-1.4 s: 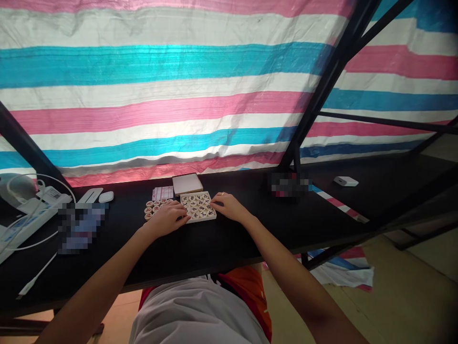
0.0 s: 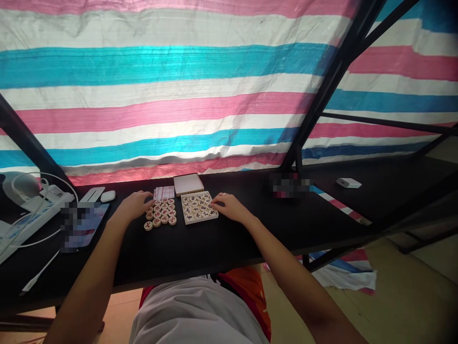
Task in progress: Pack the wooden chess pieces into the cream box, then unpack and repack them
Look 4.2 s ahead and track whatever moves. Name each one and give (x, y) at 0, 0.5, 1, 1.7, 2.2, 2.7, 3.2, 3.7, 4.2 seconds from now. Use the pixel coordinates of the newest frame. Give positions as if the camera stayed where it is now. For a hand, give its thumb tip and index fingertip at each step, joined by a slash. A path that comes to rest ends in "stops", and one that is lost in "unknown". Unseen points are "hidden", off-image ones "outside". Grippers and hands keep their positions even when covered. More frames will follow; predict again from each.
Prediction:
left hand: (155, 201)/(153, 197) (157, 206)/(154, 202) (152, 209)/(157, 205) (154, 212)/(156, 210) (156, 214)/(156, 211) (152, 212)/(155, 209) (153, 214)/(156, 208) (155, 214)/(154, 214) (155, 207)/(154, 204)
right hand: (212, 205)/(210, 206) (222, 201)/(213, 201) (217, 206)/(212, 205) (217, 198)/(215, 196) (217, 193)/(216, 193) stops

